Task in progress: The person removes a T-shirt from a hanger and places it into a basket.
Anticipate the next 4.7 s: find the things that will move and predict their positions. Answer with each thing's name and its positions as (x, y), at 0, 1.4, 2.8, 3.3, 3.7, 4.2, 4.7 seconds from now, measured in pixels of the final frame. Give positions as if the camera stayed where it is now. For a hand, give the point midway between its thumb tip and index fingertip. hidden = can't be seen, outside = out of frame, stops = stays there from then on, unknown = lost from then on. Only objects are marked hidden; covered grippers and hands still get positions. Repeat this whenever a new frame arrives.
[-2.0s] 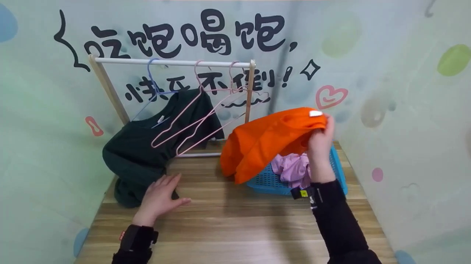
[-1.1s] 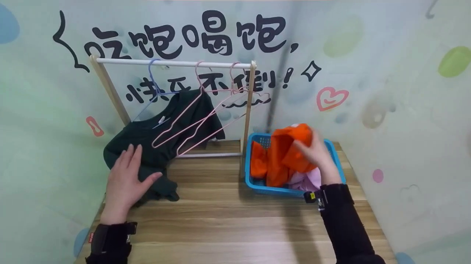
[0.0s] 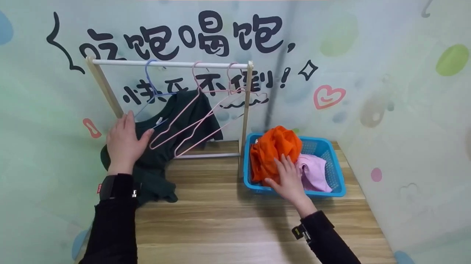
dark green T-shirt: (156, 145) (154, 154) (166, 170) (168, 167) stops
blue clothes hanger: (156, 100) (156, 114) (195, 176) (201, 175) (200, 176) (200, 177) (202, 173)
left hand: (140, 115) (132, 133) (168, 182) (171, 177) (171, 176) (171, 175) (158, 170)
right hand: (269, 163) (256, 172) (242, 171) (231, 165) (215, 167) (205, 169) (212, 164)

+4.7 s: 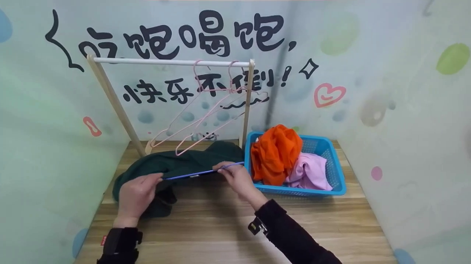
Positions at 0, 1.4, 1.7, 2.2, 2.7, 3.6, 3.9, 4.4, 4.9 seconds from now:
dark green T-shirt: (173, 168) (185, 194) (191, 192) (195, 186) (196, 187) (195, 183) stops
blue clothes hanger: (205, 172) (217, 174) (219, 172) (219, 166) (213, 164) (166, 130) (150, 127) (126, 124) (145, 110)
left hand: (161, 171) (175, 176) (175, 176) (168, 171) (157, 169) (112, 170) (102, 172) (90, 174) (104, 152)
right hand: (215, 163) (232, 161) (232, 159) (242, 159) (244, 159) (252, 154) (252, 155) (253, 156) (250, 155)

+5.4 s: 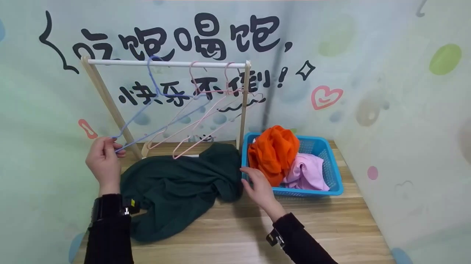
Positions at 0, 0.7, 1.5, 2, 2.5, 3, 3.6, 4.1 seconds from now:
dark green T-shirt: (176, 191) (176, 191) (176, 191) (175, 186) (185, 183) (203, 177) (214, 179) (229, 168)
left hand: (112, 133) (150, 157) (192, 185) (191, 192) (188, 166) (207, 152) (226, 157) (215, 156)
right hand: (240, 169) (250, 170) (256, 170) (256, 169) (249, 158) (238, 155) (229, 159) (251, 139)

